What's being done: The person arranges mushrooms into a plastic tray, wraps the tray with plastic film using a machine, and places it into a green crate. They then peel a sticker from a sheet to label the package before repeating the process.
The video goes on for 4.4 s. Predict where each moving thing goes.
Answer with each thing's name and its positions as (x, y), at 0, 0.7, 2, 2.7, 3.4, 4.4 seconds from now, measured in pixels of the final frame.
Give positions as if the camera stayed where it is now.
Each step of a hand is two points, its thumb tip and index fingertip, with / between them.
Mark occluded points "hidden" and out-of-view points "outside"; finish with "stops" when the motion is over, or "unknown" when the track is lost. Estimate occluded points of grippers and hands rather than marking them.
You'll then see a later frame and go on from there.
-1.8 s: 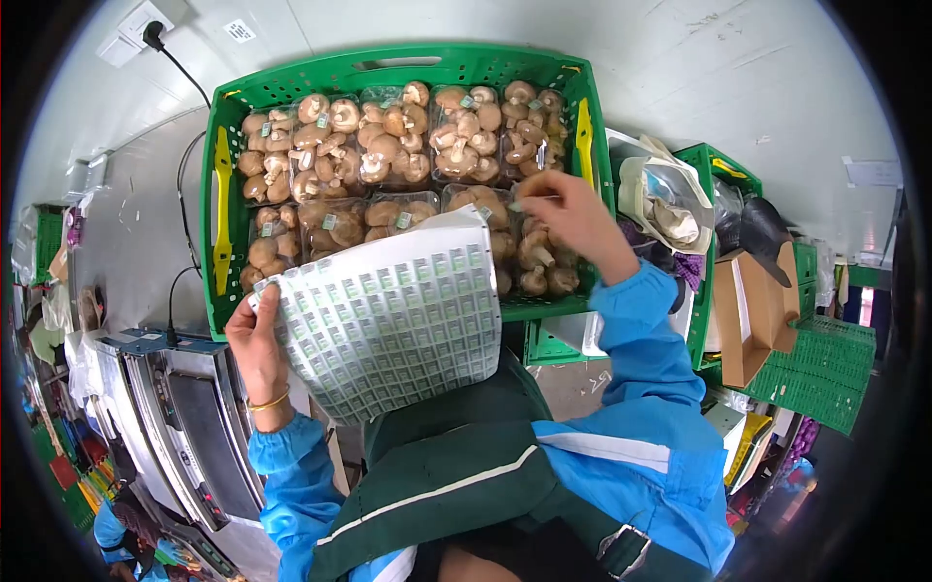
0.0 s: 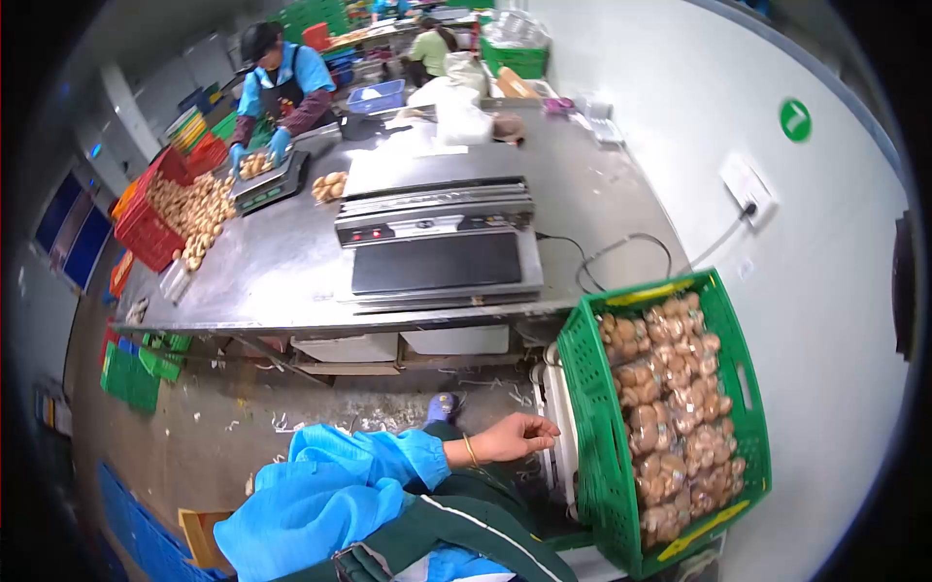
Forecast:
clear tray of mushrooms: (331, 186) (331, 186) (290, 271) (413, 173) (408, 162) (408, 174)
clear plastic film: (434, 212) (434, 212) (434, 212) (434, 212) (412, 214) (420, 214)
left hand: (550, 441)/(556, 435) (302, 235)/(305, 234) (263, 284)/(261, 271) (379, 179)/(384, 158) (356, 202)/(354, 196) (372, 168)/(387, 182)
right hand: (715, 580)/(720, 581) (375, 217)/(374, 219) (316, 261)/(316, 253) (442, 173)/(444, 167) (457, 178)/(458, 178) (437, 171)/(440, 170)

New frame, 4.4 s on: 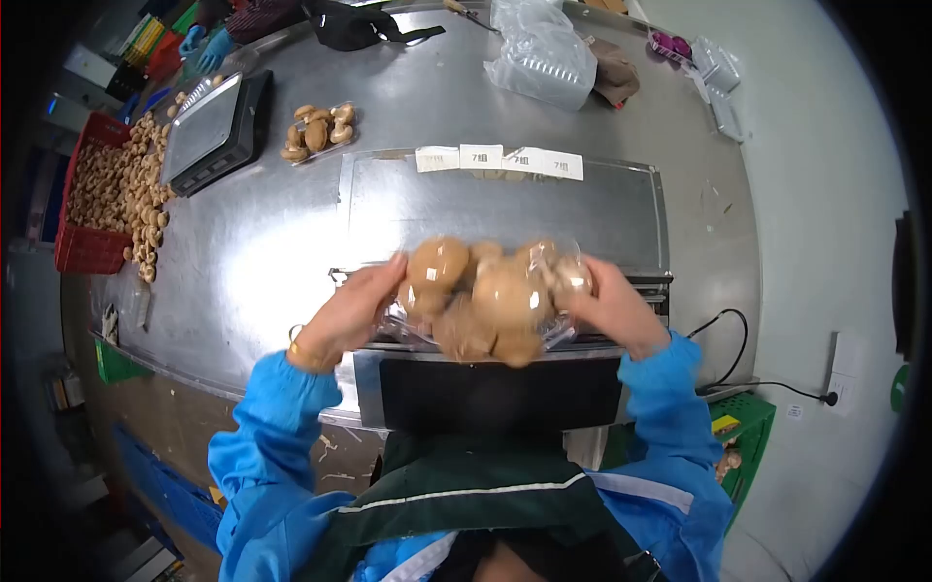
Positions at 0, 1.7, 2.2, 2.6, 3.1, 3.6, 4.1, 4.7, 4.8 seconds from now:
clear tray of mushrooms: (488, 298) (520, 474) (735, 469) (719, 449) hidden hidden hidden hidden hidden
clear plastic film: (488, 308) (503, 295) stops
left hand: (397, 254)/(431, 276) (445, 461)/(468, 432) (629, 492)/(639, 467) (611, 475)/(615, 460) (576, 457)/(580, 437) (399, 372)/(408, 351) (268, 163)/(268, 157) (295, 106)/(292, 105) (291, 116)/(288, 113)
right hand: (552, 304)/(548, 265) (510, 512)/(509, 488) (740, 486)/(741, 479) (739, 446)/(741, 440) (749, 484)/(758, 493) (701, 299)/(710, 281) (365, 117)/(368, 112) (356, 127)/(363, 119) (359, 129)/(366, 120)

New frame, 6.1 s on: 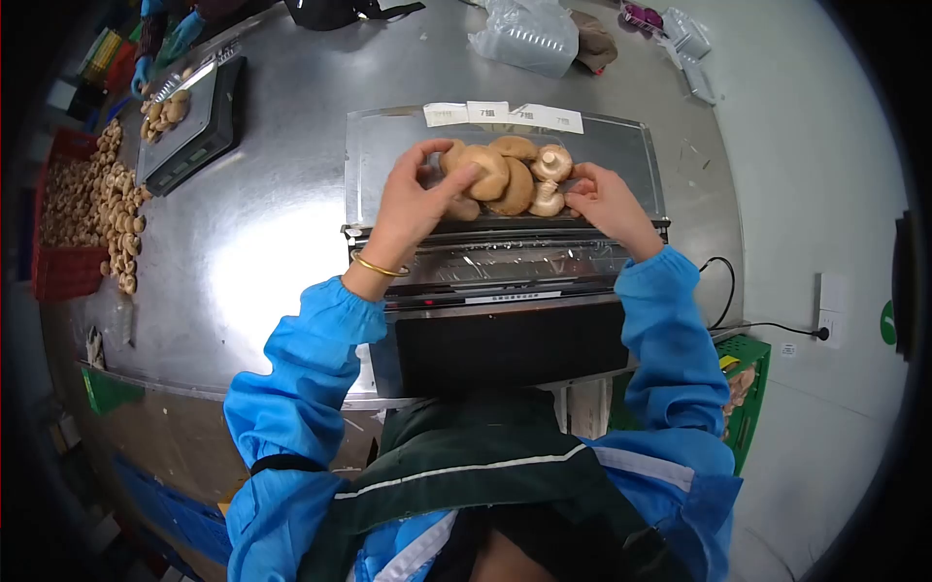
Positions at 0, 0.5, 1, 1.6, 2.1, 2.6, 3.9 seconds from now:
clear tray of mushrooms: (502, 178) (508, 180) (508, 180) (524, 319) (511, 385) (511, 417) (748, 392)
clear plastic film: (502, 265) (492, 260) (510, 137) (518, 311) (521, 254) stops
left hand: (469, 170)/(449, 153) (404, 271)/(385, 245) (369, 76)/(392, 85) (443, 260)/(467, 285) (436, 390)/(450, 401) (490, 430)/(498, 413) (731, 379)/(758, 378)
right hand: (568, 198)/(565, 179) (590, 249)/(596, 244) (654, 94)/(627, 68) (586, 296)/(572, 285) (576, 359)/(568, 362) (533, 397)/(513, 403) (741, 423)/(738, 424)

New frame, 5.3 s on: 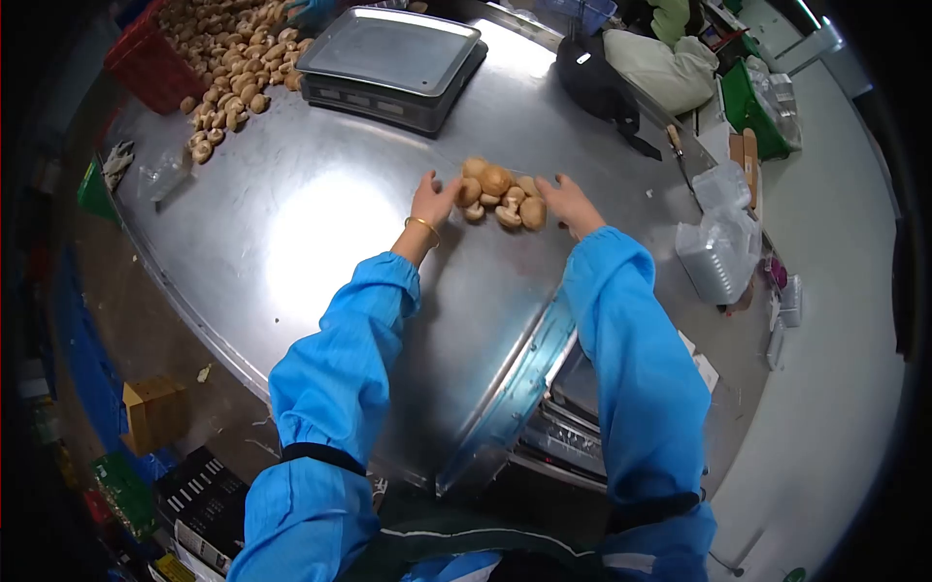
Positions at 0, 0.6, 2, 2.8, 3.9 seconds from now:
clear tray of mushrooms: (499, 196) (548, 225) (724, 493) (598, 513) (530, 531)
clear plastic film: (565, 439) (565, 439) (664, 489) (571, 475) (574, 430)
left hand: (460, 182)/(432, 170) (520, 222)/(497, 170) (656, 537)/(651, 531) (609, 482)/(595, 497) (520, 556)/(529, 547)
right hand: (538, 182)/(559, 183) (593, 225)/(614, 208) (750, 517)/(753, 505) (637, 510)/(634, 494) (541, 540)/(536, 528)

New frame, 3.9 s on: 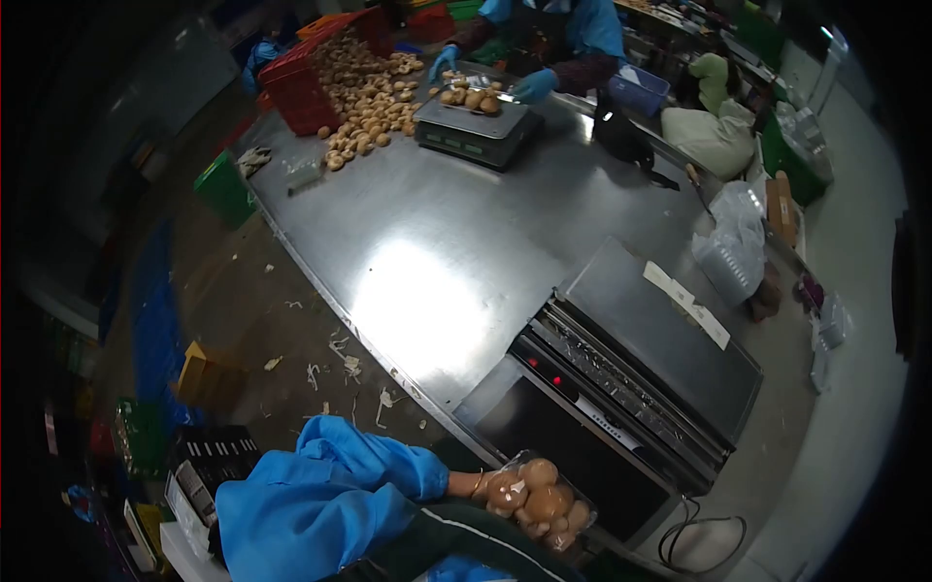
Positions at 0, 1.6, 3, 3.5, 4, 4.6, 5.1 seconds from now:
clear tray of mushrooms: (539, 501) outside hidden hidden hidden hidden hidden
clear tray of mushrooms: (472, 97) (472, 97) (472, 97) (518, 206) (643, 264) (657, 319) (657, 324)
left hand: (520, 511)/(533, 509) outside/(622, 579) (490, 196)/(482, 192) (489, 193)/(483, 180) (604, 248)/(599, 222) (633, 283)/(631, 254) (632, 300)/(636, 271)
right hand: (549, 522)/(548, 517) outside (558, 213)/(570, 217) (543, 198)/(558, 189) (679, 295)/(696, 274) (696, 328)/(704, 322) (706, 334)/(702, 334)

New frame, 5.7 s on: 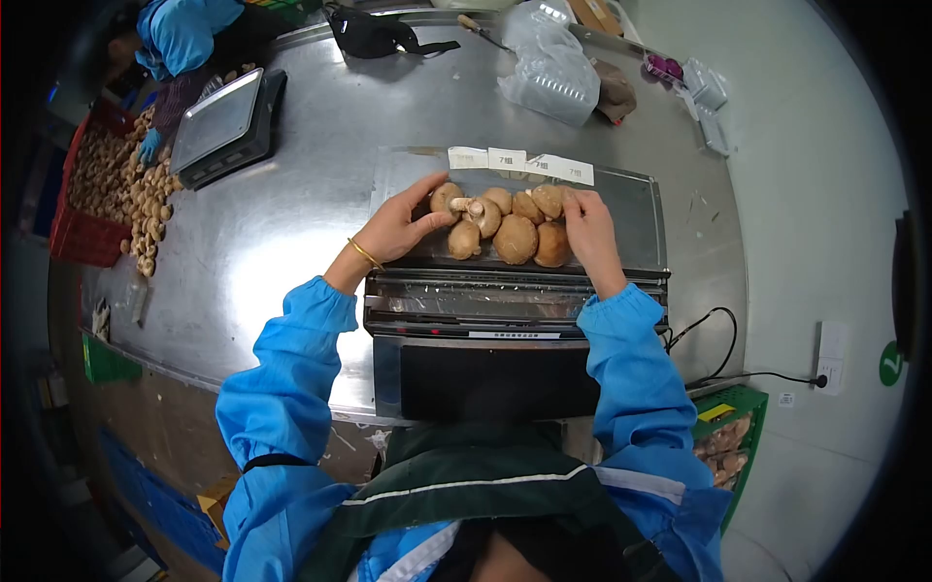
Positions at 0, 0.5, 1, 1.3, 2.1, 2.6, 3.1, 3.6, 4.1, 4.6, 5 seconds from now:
clear tray of mushrooms: (501, 223) (502, 223) (502, 223) (502, 223) (504, 374) (504, 417) (527, 475) (631, 452) (700, 527) hidden hidden
clear plastic film: (502, 301) (496, 298) (500, 327) (509, 224) (527, 289) stops
left hand: (452, 217)/(447, 174) (387, 288)/(374, 280) (398, 356)/(405, 329) (361, 174)/(389, 174) (447, 326)/(464, 354) (399, 397)/(412, 411) (503, 454)/(504, 441) (614, 461)/(614, 432) (653, 477)/(661, 462) (635, 439)/(637, 424) (435, 313)/(439, 303)
right hand: (568, 196)/(563, 191) (608, 290)/(620, 293) (618, 313)/(606, 306) (674, 186)/(650, 158) (559, 379)/(548, 360) (596, 385)/(590, 383) (545, 470)/(535, 477) (609, 492)/(621, 459) (702, 539)/(703, 537) (732, 501)/(737, 502) (693, 277)/(694, 260)

